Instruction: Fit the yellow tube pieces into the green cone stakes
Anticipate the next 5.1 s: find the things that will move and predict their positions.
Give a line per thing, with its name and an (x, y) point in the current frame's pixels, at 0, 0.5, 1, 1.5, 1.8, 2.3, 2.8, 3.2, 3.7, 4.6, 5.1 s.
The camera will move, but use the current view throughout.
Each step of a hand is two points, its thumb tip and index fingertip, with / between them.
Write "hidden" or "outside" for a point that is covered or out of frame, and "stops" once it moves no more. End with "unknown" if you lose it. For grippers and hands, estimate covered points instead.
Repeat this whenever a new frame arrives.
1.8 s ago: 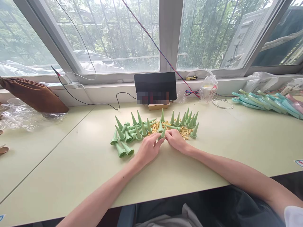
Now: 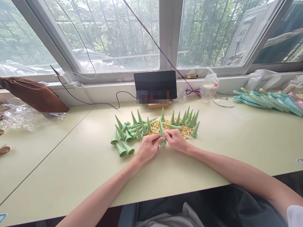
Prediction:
left hand: (164, 138)/(158, 147) (164, 139)/(159, 147) (165, 139)/(159, 145) (166, 137)/(163, 143) (165, 137)/(163, 143) (165, 137)/(165, 142) (165, 137)/(164, 143) (167, 139)/(167, 141) (166, 139)/(163, 144) (166, 138)/(163, 142) (165, 137)/(165, 143)

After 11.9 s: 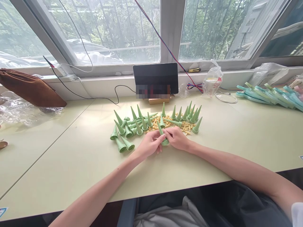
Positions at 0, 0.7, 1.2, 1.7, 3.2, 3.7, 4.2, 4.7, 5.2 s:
green cone stake: (162, 135) (162, 134) (161, 133) (160, 132) (160, 129) (160, 129) (160, 129) (159, 128) (156, 129)
left hand: (168, 135)/(169, 138) (168, 134)/(169, 136) (166, 133)/(168, 134) (165, 131)/(164, 137) (164, 131)/(166, 135) (163, 131)/(168, 130) (164, 131)/(168, 131) (164, 131)/(167, 134) (160, 129)/(159, 132)
right hand: (163, 131)/(170, 139) (164, 131)/(170, 140) (164, 130)/(170, 138) (163, 130)/(169, 137) (163, 135)/(165, 138) (163, 137)/(164, 141) (163, 136)/(165, 142) (162, 137)/(164, 141) (163, 132)/(164, 134)

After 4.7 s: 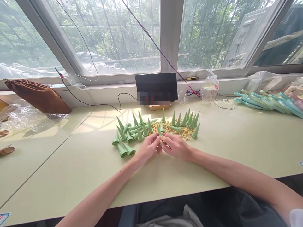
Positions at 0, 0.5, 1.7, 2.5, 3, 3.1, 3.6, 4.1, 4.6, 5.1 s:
green cone stake: (160, 134) (156, 134) (158, 149) stops
left hand: (164, 137)/(167, 139) (161, 135)/(159, 137) (168, 149)/(159, 157) (166, 149)/(158, 156) (166, 149)/(158, 156) (166, 150)/(158, 157) (164, 144)/(165, 147) (161, 138)/(161, 138) (161, 138)/(162, 140) (161, 138)/(162, 141)
right hand: (163, 142)/(164, 146) (163, 137)/(165, 139) (165, 134)/(164, 135) (163, 137)/(164, 138) (163, 138)/(165, 140) (163, 138)/(165, 140) (163, 139)/(162, 142) (166, 134)/(163, 136) stops

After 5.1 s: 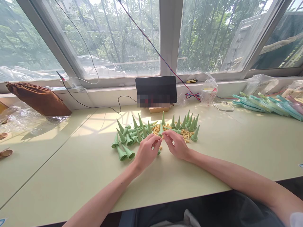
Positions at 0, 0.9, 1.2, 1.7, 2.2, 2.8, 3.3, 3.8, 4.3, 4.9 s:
left hand: (161, 141)/(162, 143) (159, 139)/(161, 143) (159, 138)/(159, 143) (159, 139)/(159, 144) (160, 140)/(159, 145) (160, 141)/(159, 148) stops
right hand: (165, 136)/(162, 136) (164, 138)/(161, 138) (162, 140)/(160, 140) (163, 139)/(160, 140) (163, 139)/(161, 141) (163, 139)/(162, 143) (163, 139)/(163, 144) (163, 139)/(162, 144) (163, 139)/(162, 145) (162, 140)/(163, 146)

